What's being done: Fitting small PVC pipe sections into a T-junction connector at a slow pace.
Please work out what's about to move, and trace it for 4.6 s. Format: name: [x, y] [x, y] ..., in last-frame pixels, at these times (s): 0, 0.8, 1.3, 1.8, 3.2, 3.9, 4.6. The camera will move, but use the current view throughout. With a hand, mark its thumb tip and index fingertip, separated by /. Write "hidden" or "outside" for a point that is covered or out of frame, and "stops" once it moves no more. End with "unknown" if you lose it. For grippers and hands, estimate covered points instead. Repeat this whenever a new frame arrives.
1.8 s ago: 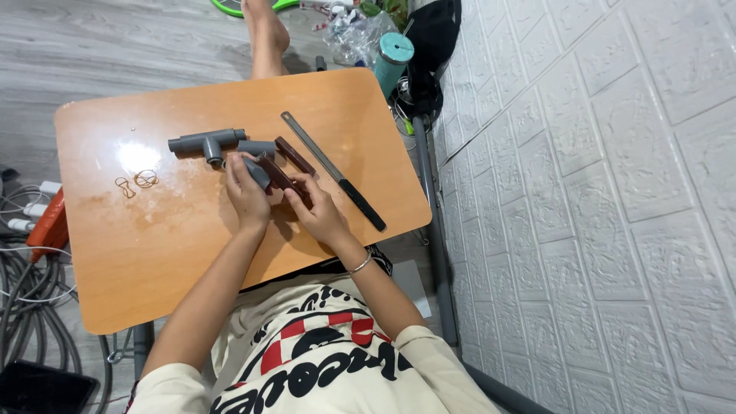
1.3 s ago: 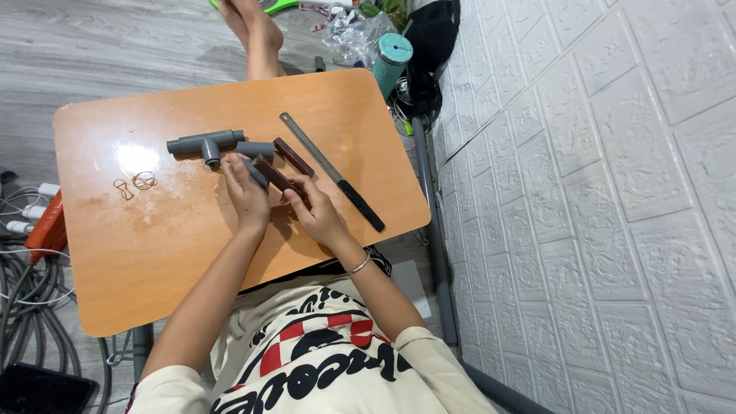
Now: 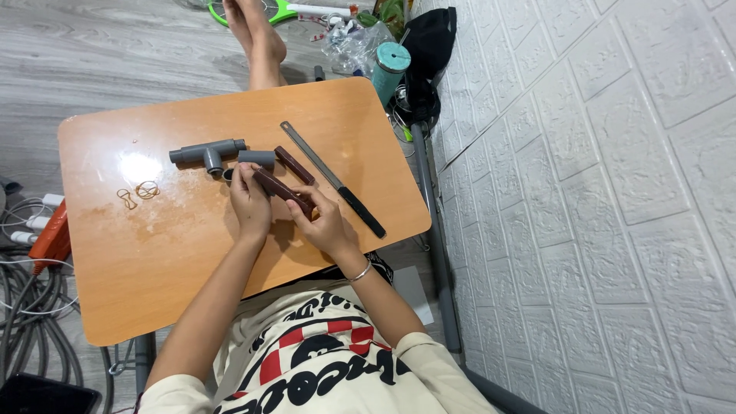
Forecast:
left hand: [241, 165]/[263, 174] [242, 165]/[263, 177] [243, 166]/[264, 177] [245, 164]/[265, 176] [245, 165]/[266, 177] [228, 164]/[260, 172] [241, 160]/[277, 168]

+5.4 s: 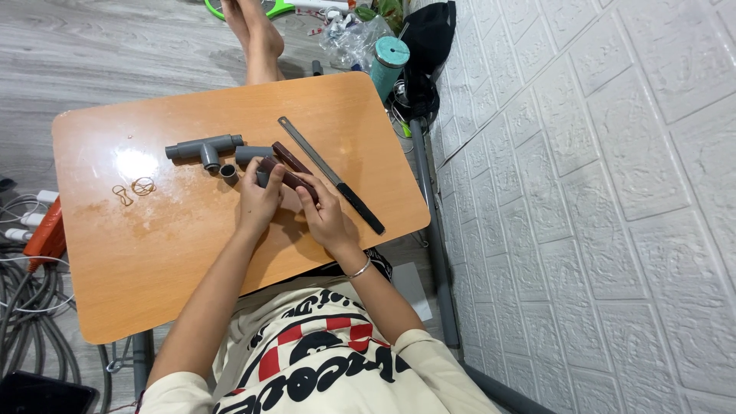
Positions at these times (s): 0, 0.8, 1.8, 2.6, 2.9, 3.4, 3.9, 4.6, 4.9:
left hand: [282, 161]/[278, 171] [292, 167]/[282, 183] [246, 161]/[286, 174] [289, 167]/[289, 169] [292, 167]/[285, 173] [290, 165]/[287, 161] [289, 166]/[286, 162] [296, 165]/[283, 165] [297, 163]/[264, 149]

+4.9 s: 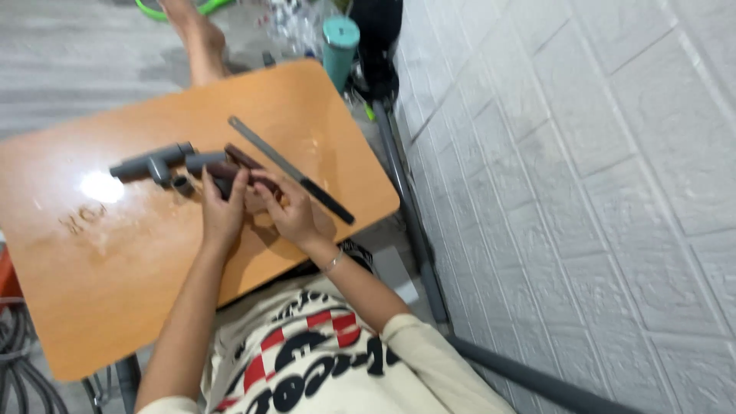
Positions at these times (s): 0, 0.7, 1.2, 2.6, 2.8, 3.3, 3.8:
dark reddish-brown bar: [244, 179] [244, 182] [244, 183] [240, 177] [229, 181] [230, 179] [227, 175]
short gray PVC pipe fitting: [224, 186] [227, 178] [227, 190] [219, 184] [209, 187] [209, 185] [206, 179]
left hand: [250, 174]/[216, 165] [241, 176]/[233, 170] [245, 178]/[236, 180] [242, 174]/[230, 172] [233, 175]/[227, 177] [230, 167]/[223, 172] [229, 165]/[224, 169]
right hand: [254, 188]/[252, 174] [258, 187]/[252, 174] [258, 187]/[252, 175] [250, 194]/[246, 176] [250, 195]/[243, 177] [275, 234]/[252, 222] [345, 197]/[335, 185]

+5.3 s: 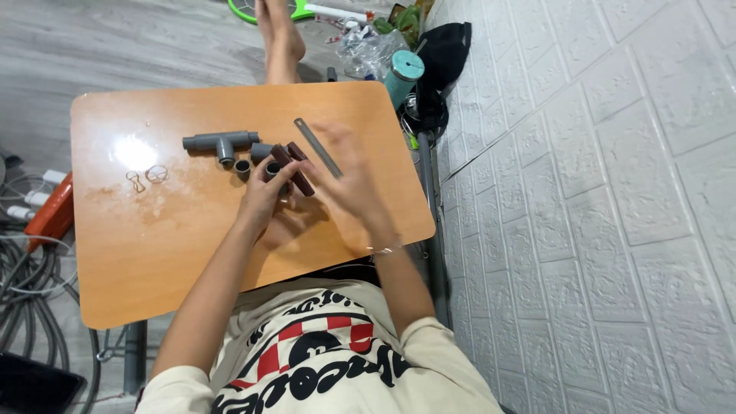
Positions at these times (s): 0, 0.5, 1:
left hand: [298, 165]/[292, 162] [295, 164]/[283, 159] [300, 166]/[289, 179]
right hand: [307, 170]/[317, 127] [295, 177]/[290, 151] [298, 181]/[291, 169]

